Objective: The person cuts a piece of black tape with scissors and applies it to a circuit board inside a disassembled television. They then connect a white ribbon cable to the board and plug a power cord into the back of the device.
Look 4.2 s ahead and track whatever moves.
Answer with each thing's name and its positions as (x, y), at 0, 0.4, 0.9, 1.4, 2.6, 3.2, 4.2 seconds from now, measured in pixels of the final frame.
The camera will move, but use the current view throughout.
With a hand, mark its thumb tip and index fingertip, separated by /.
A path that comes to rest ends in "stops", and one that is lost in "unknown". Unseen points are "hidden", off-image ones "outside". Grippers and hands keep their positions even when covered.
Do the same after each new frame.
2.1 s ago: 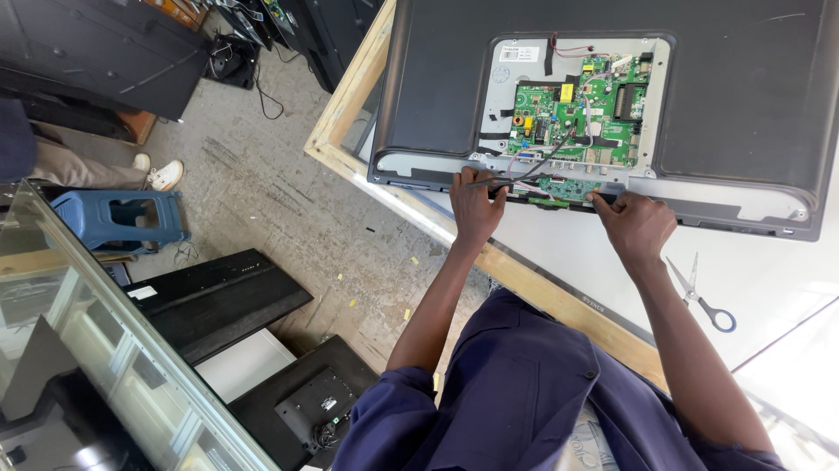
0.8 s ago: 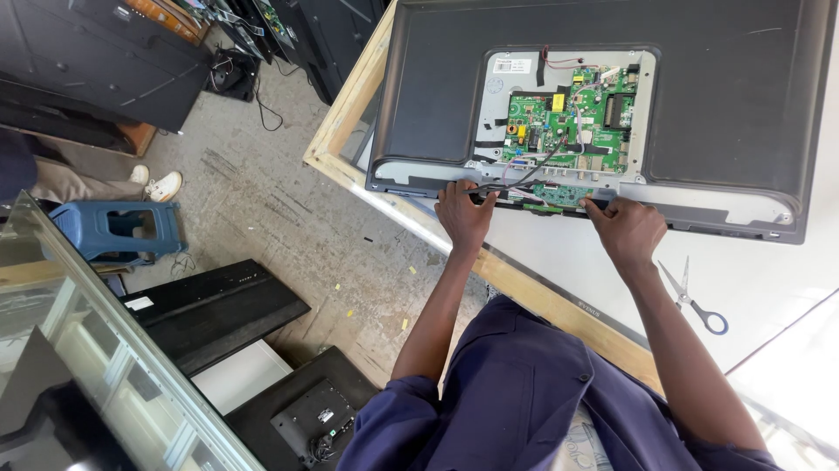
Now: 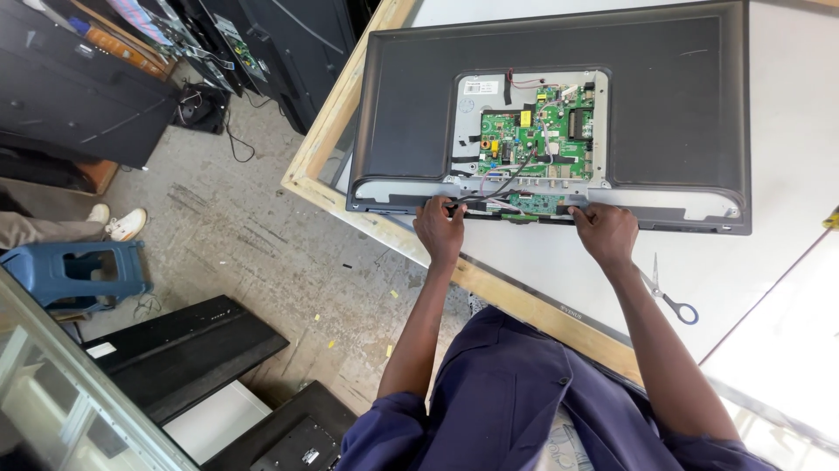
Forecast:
left hand: (464, 208)/(452, 208) (460, 210)/(449, 211) (447, 209)/(447, 198) (441, 197)/(446, 196) (448, 194)/(450, 185) (449, 195)/(447, 188) (467, 199)/(449, 178)
right hand: (573, 212)/(594, 232) (578, 216)/(586, 231) (517, 221)/(518, 190) (511, 224)/(505, 192) (521, 197)/(523, 193) (523, 199)/(523, 195) (538, 195)/(534, 187)

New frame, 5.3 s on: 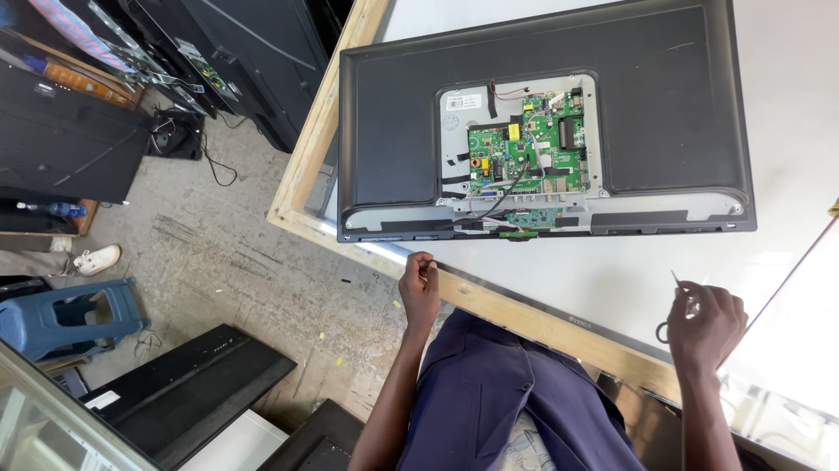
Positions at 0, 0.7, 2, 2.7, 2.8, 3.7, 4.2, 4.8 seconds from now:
black-handled scissors: (690, 305) (737, 300) stops
white ribbon cable: (539, 161) (539, 161) (552, 212) (543, 202) (541, 208) (442, 187) (415, 190) (436, 147)
left hand: (432, 264)/(433, 262) (433, 258)/(438, 254) (474, 187)/(470, 188) (460, 191)/(461, 194) (451, 189)/(452, 190) (425, 200)/(424, 203) (417, 190)/(420, 194) (409, 183)/(428, 195)
right hand: (686, 288)/(683, 286) (612, 198)/(605, 188) (539, 214)/(536, 206) (520, 188)/(522, 184) (520, 185)/(527, 178) (529, 184)/(516, 176) (468, 196)/(443, 195) (457, 173)/(447, 136)

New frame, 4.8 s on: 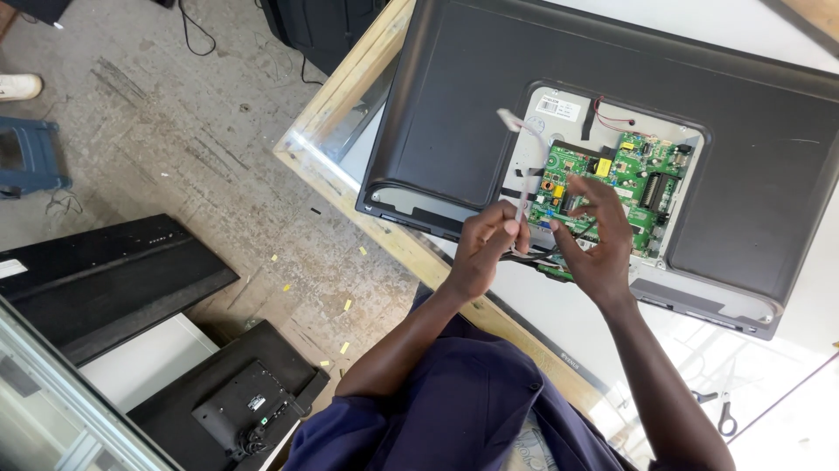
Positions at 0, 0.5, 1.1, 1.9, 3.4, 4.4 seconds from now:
white ribbon cable: (535, 167) (513, 200) (492, 183) (492, 182) (490, 187) (491, 189)
left hand: (515, 223)/(529, 242) (484, 200)/(491, 222) (471, 176)/(482, 197) (475, 176)/(488, 198) (480, 179)/(492, 200) (479, 184)/(491, 204)
right hand: (559, 218)/(575, 178) (571, 213)/(551, 210) (564, 226)/(549, 209) (550, 219)/(544, 219) (555, 216)/(553, 216) (564, 211)/(561, 212)

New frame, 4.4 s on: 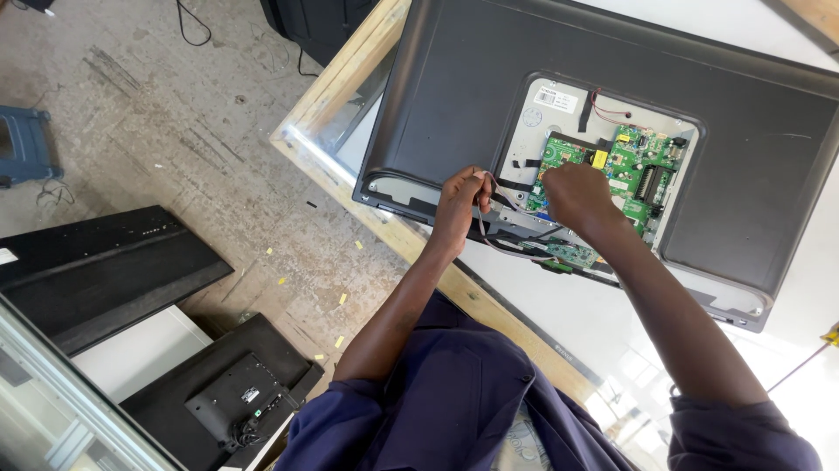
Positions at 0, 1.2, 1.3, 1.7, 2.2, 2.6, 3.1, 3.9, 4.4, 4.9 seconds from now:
white ribbon cable: (489, 181) (479, 180) (480, 175) (503, 165) (523, 167) (505, 173) stops
left hand: (478, 174)/(489, 194) (483, 222)/(483, 218) (485, 215)/(484, 212) (498, 203)/(499, 198) (512, 201)/(511, 198) (507, 204)/(509, 201) (457, 233)/(461, 227) (319, 289)/(324, 285) (241, 289)/(249, 283) (286, 320)/(291, 323)
right hand: (561, 203)/(558, 204) (549, 278)/(554, 282) (545, 271)/(548, 273) (540, 266)/(544, 267) (548, 282)/(552, 283) (572, 318)/(570, 322) (577, 349)/(575, 351) (557, 298)/(571, 274) (548, 289)/(566, 255) (324, 193)/(332, 177)

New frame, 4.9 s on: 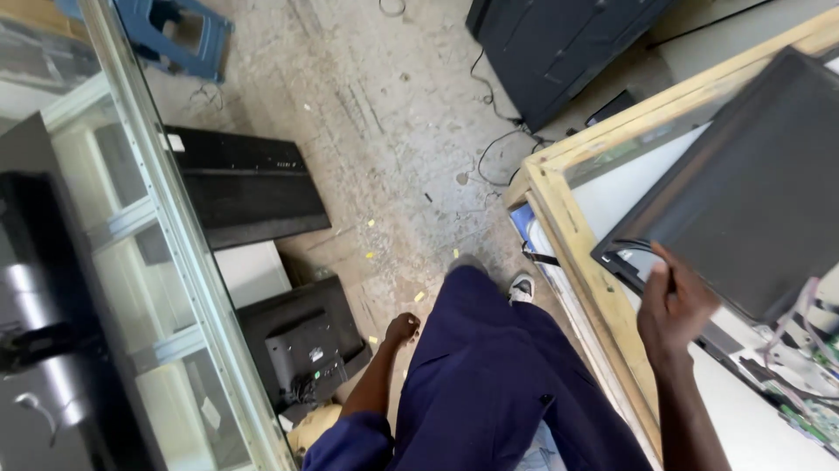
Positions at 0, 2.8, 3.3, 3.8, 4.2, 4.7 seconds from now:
black power cord with white connector: (493, 157) (545, 152) (499, 139) (469, 113) (494, 94) (516, 156)
left hand: (417, 321)/(419, 325) (554, 159)/(561, 152) (494, 141)/(498, 135) (469, 119)/(467, 125) (472, 85)/(477, 110) (504, 145)/(489, 161)

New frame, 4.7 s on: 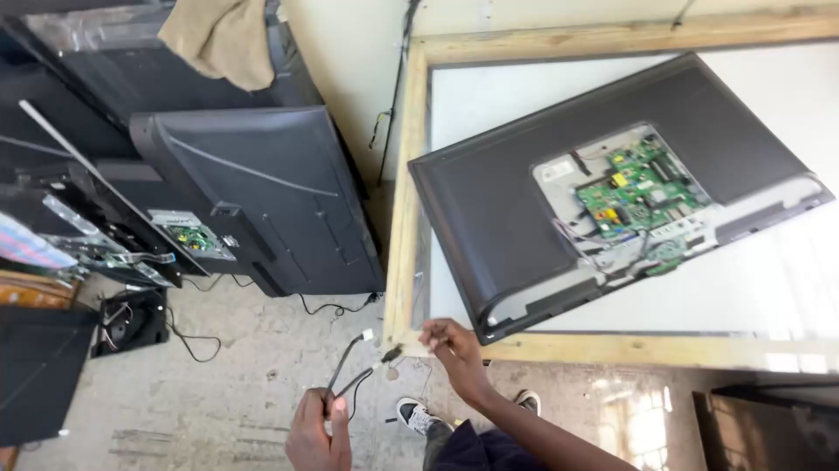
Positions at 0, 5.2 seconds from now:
black power cord with white connector: (343, 373) (499, 261)
left hand: (331, 394)/(337, 405) (505, 185)/(512, 188)

